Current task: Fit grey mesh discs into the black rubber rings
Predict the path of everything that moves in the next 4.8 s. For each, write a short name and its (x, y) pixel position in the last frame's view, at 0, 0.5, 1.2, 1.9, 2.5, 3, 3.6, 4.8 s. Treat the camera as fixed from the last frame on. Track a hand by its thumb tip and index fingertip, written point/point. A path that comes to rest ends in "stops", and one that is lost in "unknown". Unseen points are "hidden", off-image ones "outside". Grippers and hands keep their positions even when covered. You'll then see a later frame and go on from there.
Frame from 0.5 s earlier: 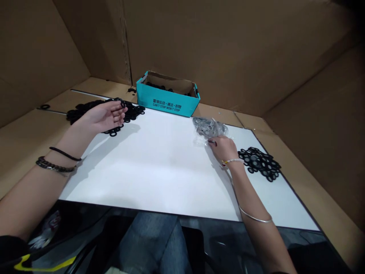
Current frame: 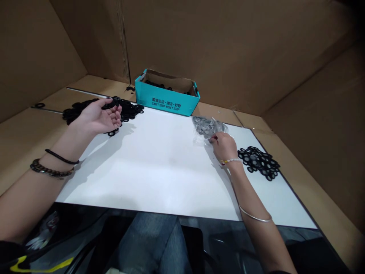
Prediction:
black rubber ring: (113, 104) (120, 104) (166, 158) (168, 160) (172, 163) (172, 168) (171, 167) (172, 161)
grey mesh disc: hidden (205, 137) (178, 159) (174, 158) (174, 163) (172, 169) (171, 164) (172, 161)
left hand: (112, 102)/(117, 105) (118, 104)/(122, 108) (164, 156)/(167, 159) (168, 159)/(170, 161) (174, 163)/(170, 165) (172, 169)/(168, 169) (170, 169)/(168, 170) (173, 163)/(169, 162)
right hand: (213, 139)/(212, 139) (207, 137)/(208, 138) (179, 161)/(180, 159) (174, 161)/(176, 158) (173, 164)/(173, 163) (172, 170)/(174, 171) (172, 165)/(171, 168) (171, 164)/(174, 168)

